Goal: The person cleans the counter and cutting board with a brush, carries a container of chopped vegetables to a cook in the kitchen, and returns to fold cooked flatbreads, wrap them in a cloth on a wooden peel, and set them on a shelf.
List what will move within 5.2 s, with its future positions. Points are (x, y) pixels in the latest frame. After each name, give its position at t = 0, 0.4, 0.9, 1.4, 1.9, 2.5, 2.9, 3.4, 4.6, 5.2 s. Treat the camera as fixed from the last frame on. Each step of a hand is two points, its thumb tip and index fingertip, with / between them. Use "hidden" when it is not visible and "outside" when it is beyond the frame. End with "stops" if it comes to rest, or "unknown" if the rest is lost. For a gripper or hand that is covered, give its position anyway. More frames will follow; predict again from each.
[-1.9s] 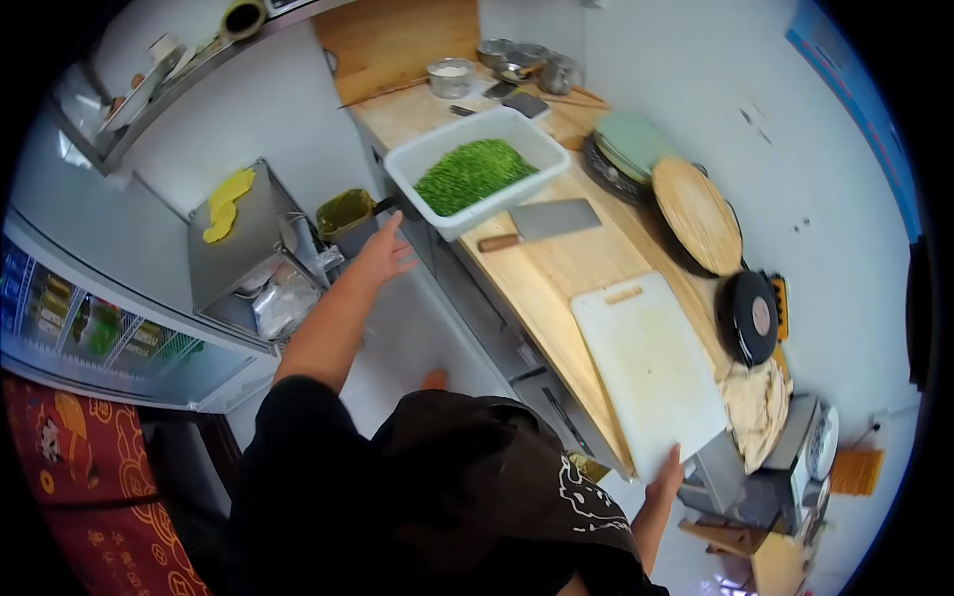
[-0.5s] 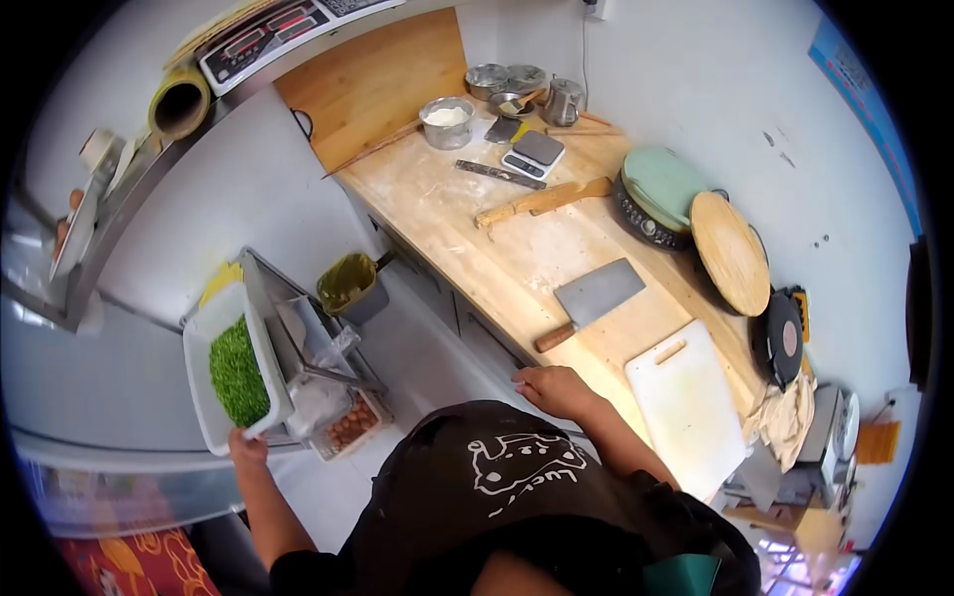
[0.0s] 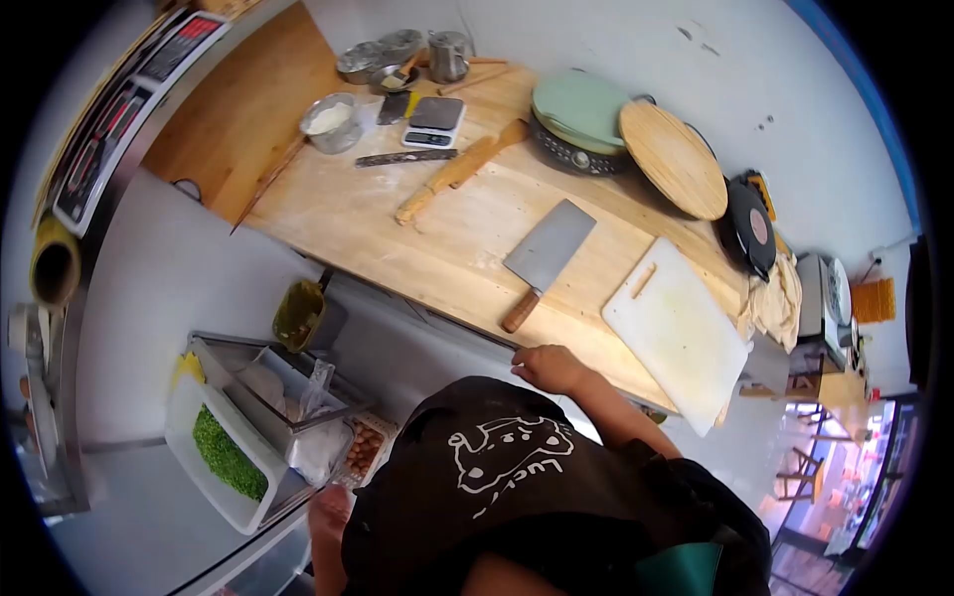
cleaver with wooden handle: (544, 256) (544, 256) (510, 261) (548, 297) (558, 305) stops
straw hand brush: (444, 179) (444, 179) (436, 188) (419, 203) (432, 191) (483, 235) (461, 200) (382, 129) (434, 161) (400, 141)
wooden spatula: (493, 149) (493, 149) (493, 149) (493, 149) (493, 149) (493, 149) (493, 149) (493, 149) (393, 108) (398, 134)
long dark flat metal blade: (405, 156) (405, 156) (405, 156) (405, 156) (405, 156) (405, 156) (405, 156) (375, 165) (372, 184) (372, 184)
left hand: (315, 488)/(333, 486) (387, 265)/(381, 245) (407, 223)/(407, 195) (403, 259)/(415, 226) (405, 251)/(415, 221) (482, 291)/(478, 261) (445, 275)/(453, 256) (336, 180)/(339, 169) (378, 156)/(379, 138) (379, 186)/(388, 162)
right hand: (516, 372)/(520, 365) (563, 368)/(566, 371) (487, 321)/(520, 313) (539, 371)/(543, 369) (540, 379)/(544, 374) (547, 346)/(568, 346) (472, 270)/(482, 266) (410, 190)/(410, 200) (442, 229)/(449, 244) (417, 214)/(430, 222)

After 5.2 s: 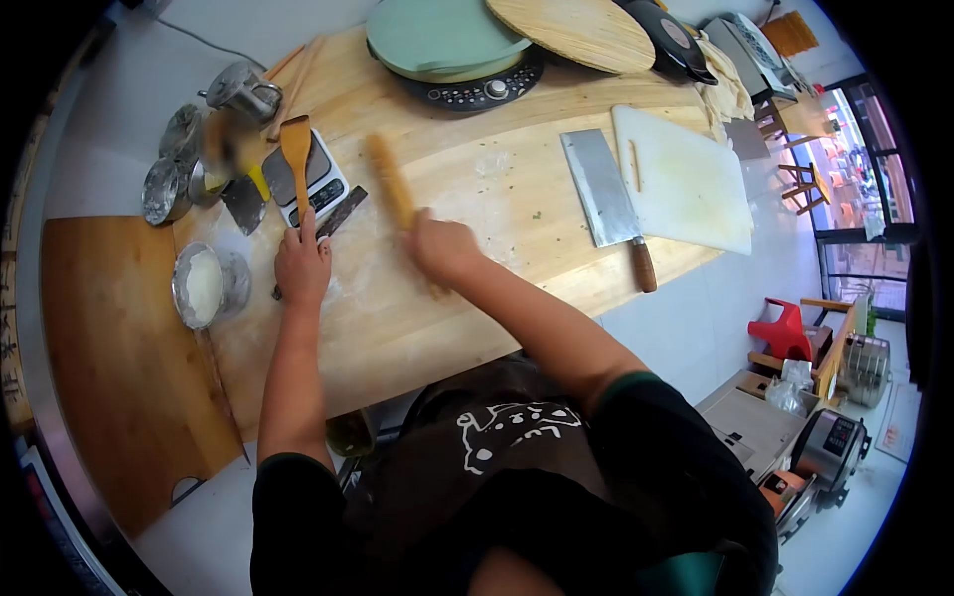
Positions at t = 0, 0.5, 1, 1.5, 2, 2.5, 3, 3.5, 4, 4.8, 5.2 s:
cleaver with wooden handle: (605, 201) (605, 201) (587, 196) (670, 214) (727, 258) (721, 284) (738, 284) (742, 282) (744, 273) (386, 279) (379, 289)
straw hand brush: (402, 206) (488, 224) (509, 202) (687, 246) (735, 210) (658, 226) (467, 227) (521, 145) (611, 204) (438, 375) (482, 330)
wooden spatula: (300, 171) (292, 198) stops
left hand: (326, 242)/(311, 210) (403, 239)/(368, 204) (490, 279)/(493, 238) (626, 296)/(655, 268) (678, 291)/(716, 253) (612, 265)/(635, 234) (482, 273)/(473, 252) (517, 196)/(516, 158) (575, 265)/(591, 227) (481, 435)/(447, 417) (517, 377)/(496, 356)
right hand: (411, 235)/(429, 230) (483, 254)/(495, 251) (626, 254)/(627, 253) (710, 304)/(720, 295) (747, 340)/(755, 328) (759, 346)/(756, 337) (745, 358)/(759, 343) (745, 357)/(756, 343) (749, 347)/(753, 336) (423, 366)/(426, 357) (735, 228)/(750, 224)

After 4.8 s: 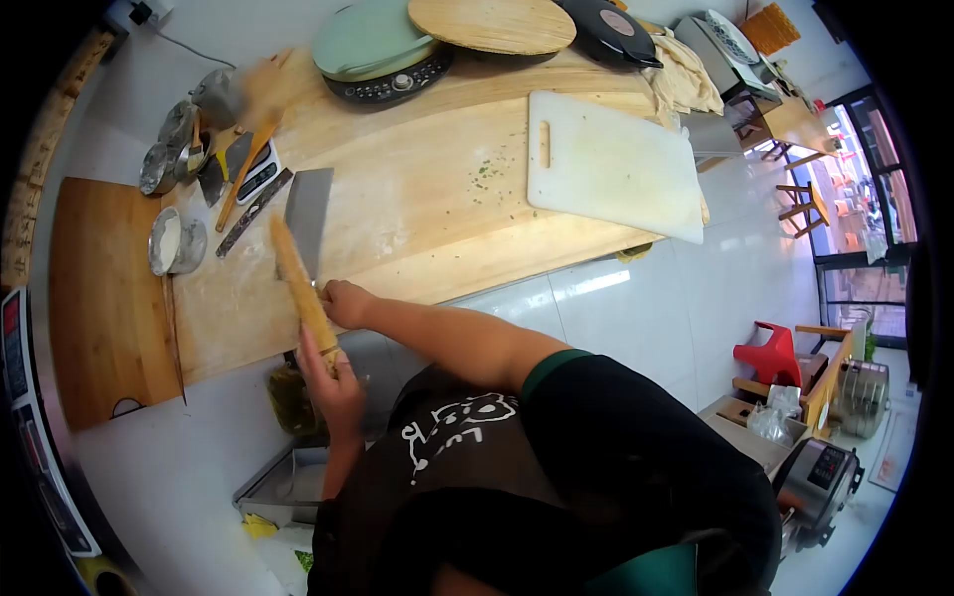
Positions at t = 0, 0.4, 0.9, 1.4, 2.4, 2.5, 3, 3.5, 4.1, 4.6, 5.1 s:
white plastic cutting board: (614, 164) (614, 165) (606, 165) (702, 138) (774, 200) (773, 208) (783, 219) (788, 194) (798, 240) (798, 252) (792, 250)
straw hand brush: (303, 291) (367, 271) (511, 174) (464, 193) (545, 81) (552, 75) (555, 119) (623, 147) (647, 145) (660, 157) (660, 179)
left hand: (338, 360)/(305, 331) (401, 325)/(377, 298) (529, 227)/(516, 195) (496, 245)/(478, 217) (527, 103)/(532, 84) (535, 100)/(541, 82) (532, 167)/(544, 131) (617, 192)/(616, 164) (622, 173)/(636, 151) (641, 199)/(654, 171) (660, 228)/(658, 200)
right hand: (322, 306)/(330, 301) (676, 201)/(697, 198) (711, 200)/(699, 213) (792, 182)/(777, 179) (836, 268)/(826, 261) (835, 279)/(826, 272) (835, 287)/(828, 278) (841, 253)/(832, 249) (836, 282)/(829, 279) (834, 294)/(827, 291) (829, 293)/(822, 290)

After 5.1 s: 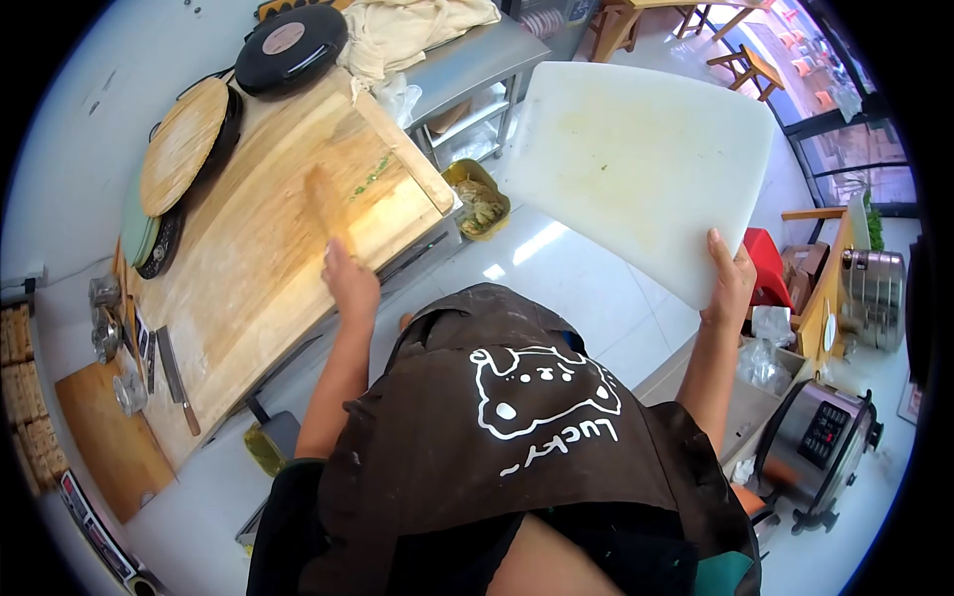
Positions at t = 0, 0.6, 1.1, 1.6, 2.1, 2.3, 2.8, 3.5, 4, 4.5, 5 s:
white plastic cutting board: (639, 167) (656, 171) (651, 161) (641, 153) (610, 150) (627, 152) (609, 152) (677, 146) (676, 140) (619, 87) (279, 117)
straw hand brush: (329, 213) (424, 157) (297, 250) (434, 164) (577, 145) (494, 152) (632, 126) (487, 175) (270, 268) (515, 235) (240, 357)
left hand: (356, 266)/(337, 239) (441, 214)/(429, 176) (333, 282)/(309, 262) (454, 223)/(442, 184) (546, 219)/(557, 179) (495, 212)/(491, 173) (582, 209)/(607, 170) (486, 225)/(483, 201) (300, 325)/(276, 303) (462, 293)/(478, 263) (220, 407)/(232, 386)
right hand: (718, 233)/(708, 225) (725, 231)/(718, 225) (722, 216)/(714, 212) (706, 198)/(699, 194) (684, 181)/(676, 181) (707, 192)/(698, 191) (688, 194)/(680, 191) (784, 214)/(773, 207) (792, 210)/(776, 199) (763, 156)/(743, 143) (336, 111)/(364, 100)

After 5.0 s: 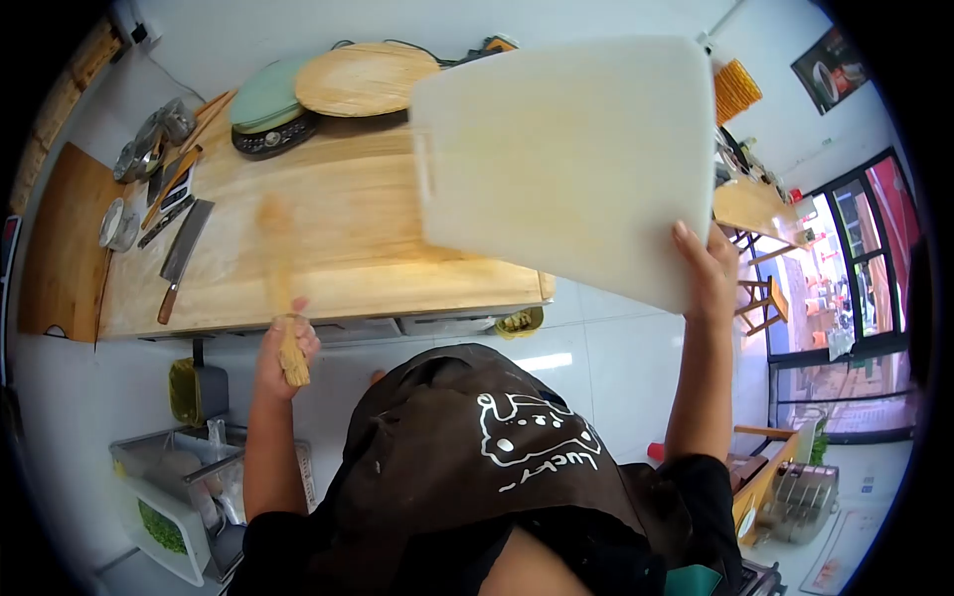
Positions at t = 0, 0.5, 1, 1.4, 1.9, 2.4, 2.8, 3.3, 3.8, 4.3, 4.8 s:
white plastic cutting board: (569, 164) (318, 271) (399, 251) (425, 245) (422, 229) stops
cleaver with wooden handle: (183, 252) (183, 252) (183, 252) (183, 252) (183, 252) (183, 252) (183, 252) (183, 252) (183, 245) (265, 205) (371, 170)
straw hand brush: (282, 291) (170, 297) (333, 292) (416, 285) (383, 258) (407, 169) (424, 146) stops
left hand: (275, 318)/(303, 308) (175, 315)/(188, 285) (353, 309)/(366, 298) (445, 297)/(450, 294) (430, 271)/(430, 265) (325, 387)/(322, 382) (249, 467)/(257, 467) (246, 465)/(243, 463) (250, 477)/(250, 477) (235, 456)/(235, 454) (227, 427)/(225, 428)
right hand: (680, 227)/(670, 225) (373, 240)/(323, 225) (503, 207)/(482, 188) (521, 227)/(521, 217) (457, 284)/(446, 263) (429, 197)/(420, 173) (255, 324)/(252, 312) (192, 307)/(180, 293) (171, 298)/(170, 294) (225, 248)/(227, 246) (319, 195)/(319, 184)

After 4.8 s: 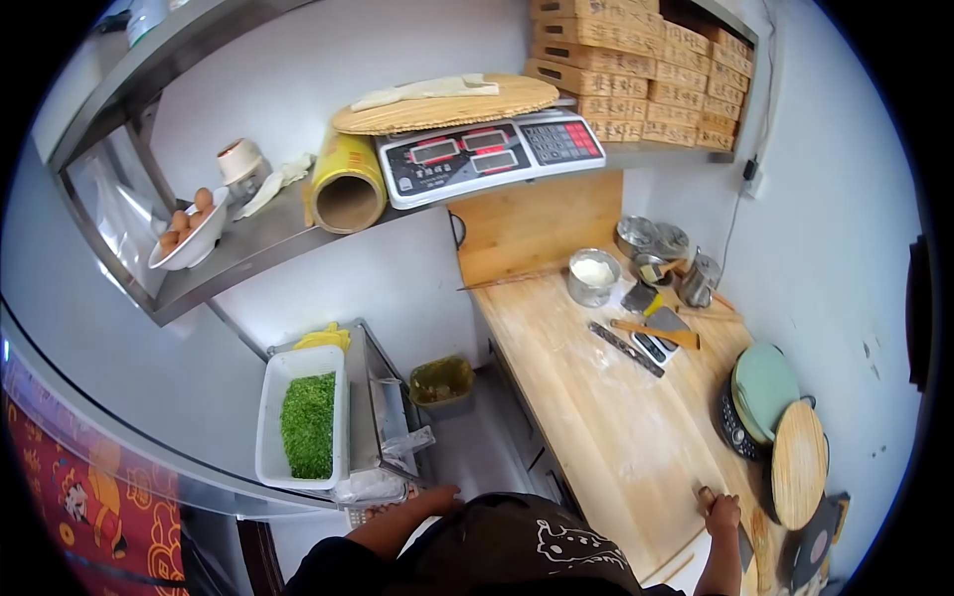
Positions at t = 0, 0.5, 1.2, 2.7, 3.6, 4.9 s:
wooden spatula: (656, 332) (656, 332) (656, 332) (679, 342) (669, 349) (669, 349)
small white digital kitchen scale: (660, 337) (660, 337) (662, 332) (694, 393) (314, 361) hidden
left hand: (462, 505)/(455, 493) (436, 528)/(424, 519) (464, 471)/(461, 467) (665, 348)/(665, 340) (292, 427)/(320, 428) (287, 416)/(298, 436)
right hand: (709, 514)/(716, 505) (674, 387)/(680, 393) (654, 357)/(674, 362) (690, 410)/(682, 415) (425, 482)/(419, 452) (513, 490)/(516, 482)

